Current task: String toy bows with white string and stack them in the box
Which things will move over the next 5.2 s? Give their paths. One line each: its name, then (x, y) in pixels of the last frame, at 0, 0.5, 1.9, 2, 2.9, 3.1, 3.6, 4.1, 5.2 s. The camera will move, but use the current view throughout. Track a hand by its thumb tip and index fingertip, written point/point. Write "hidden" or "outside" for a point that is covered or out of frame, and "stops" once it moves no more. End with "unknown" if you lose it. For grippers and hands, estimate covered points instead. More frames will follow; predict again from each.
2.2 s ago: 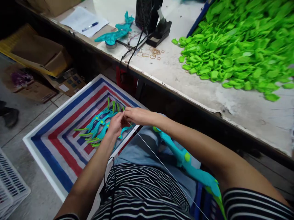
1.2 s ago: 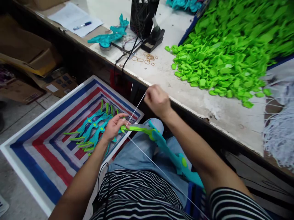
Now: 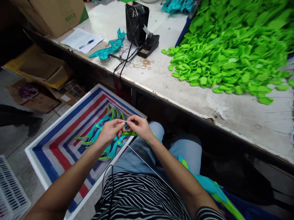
left hand: (127, 123)/(126, 124) (127, 123)/(125, 125) (126, 126)/(125, 128) (126, 126)/(125, 128) (128, 126)/(126, 129) (127, 125)/(126, 129) (126, 128)/(129, 129) (125, 129)/(128, 132) (127, 130)/(127, 133)
right hand: (126, 122)/(127, 123) (125, 123)/(126, 124) (125, 125)/(126, 128) (126, 126)/(126, 128) (127, 126)/(125, 128) (128, 126)/(125, 125) (128, 126)/(126, 128) (127, 130)/(127, 132) (128, 130)/(128, 132)

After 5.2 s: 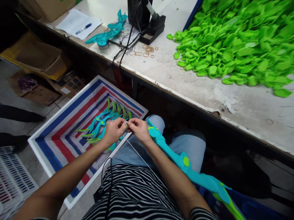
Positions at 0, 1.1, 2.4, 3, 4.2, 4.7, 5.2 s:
teal and green toy bow: (185, 164) (186, 165) (169, 151) (158, 144) (160, 137) (164, 146) hidden
white string: (143, 161) (144, 159) (166, 201) (198, 218) hidden hidden outside
left hand: (126, 123)/(126, 125) (125, 119)/(126, 122) (164, 159)/(179, 154) (156, 147)/(163, 136) (162, 146)/(159, 138) (172, 150)/(158, 146) (95, 32)/(155, 23)
right hand: (127, 123)/(128, 124) (127, 122)/(128, 123) outside (245, 211)/(241, 200) unknown

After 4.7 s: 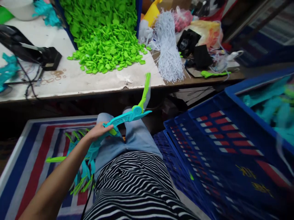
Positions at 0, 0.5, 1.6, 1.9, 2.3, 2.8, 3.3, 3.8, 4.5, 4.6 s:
teal and green toy bow: (109, 126) outside (121, 124) (121, 124) (121, 124) (121, 124) (120, 127) (121, 126) stops
white string: hidden (157, 136) (193, 118) (154, 119) (171, 117) (180, 114) (175, 117) (171, 120) (115, 135) (128, 136)
left hand: (114, 124)/(112, 130) outside (162, 139)/(162, 148) (156, 91)/(162, 95) (180, 91)/(184, 96) (179, 110)/(179, 111) (167, 125)/(168, 125) (169, 126)/(172, 127) unknown

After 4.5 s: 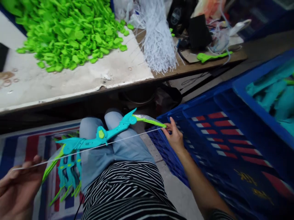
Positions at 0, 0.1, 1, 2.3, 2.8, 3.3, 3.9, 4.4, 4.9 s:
teal and green toy bow: (102, 137) (99, 136) (106, 137) (101, 142) (98, 143) (87, 140) (102, 141) (77, 139) (85, 152)
white string: (99, 146) (109, 152) (78, 188) (77, 175) (75, 176) (68, 169) (71, 170) (64, 170) (60, 169)
right hand: (163, 129)/(169, 117) (162, 129)/(164, 120) (55, 155)/(49, 150) (54, 159)/(52, 152) (7, 171)/(20, 168) (11, 142)/(17, 144) (27, 160)/(33, 159) (24, 156)/(19, 158) (19, 158)/(23, 158)

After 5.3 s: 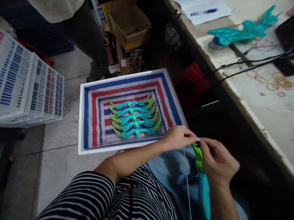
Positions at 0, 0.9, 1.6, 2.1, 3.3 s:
teal and green toy bow: (204, 199) (211, 215) (193, 162) (130, 120) (133, 102)
white string: (187, 182) (177, 186) (219, 163) (133, 106) hidden
left hand: (197, 137)/(197, 140) (169, 127)/(168, 127) (182, 170)/(210, 177) (128, 123)/(128, 118) (135, 103)/(133, 100)
right hand: (201, 140)/(197, 139) (193, 200)/(210, 196) (196, 160)/(202, 167) (176, 100)/(172, 100) (176, 101)/(180, 93)

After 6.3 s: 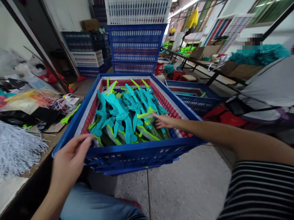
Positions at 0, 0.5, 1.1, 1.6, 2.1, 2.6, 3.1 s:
bunch of teal and green toy bows: (138, 111) (149, 104) (144, 101) (133, 103) (81, 161) (80, 156) (97, 146)
left hand: (89, 140)/(90, 136) (145, 126)/(140, 114) (146, 119)/(139, 109) (128, 133)/(121, 103) outside outside/(9, 203) (54, 212)/(67, 175)
right hand: (153, 113)/(152, 117) (145, 121)/(146, 124) (139, 123)/(132, 120) (117, 173)/(109, 123) outside (93, 191)/(82, 192) (106, 156)/(85, 146)

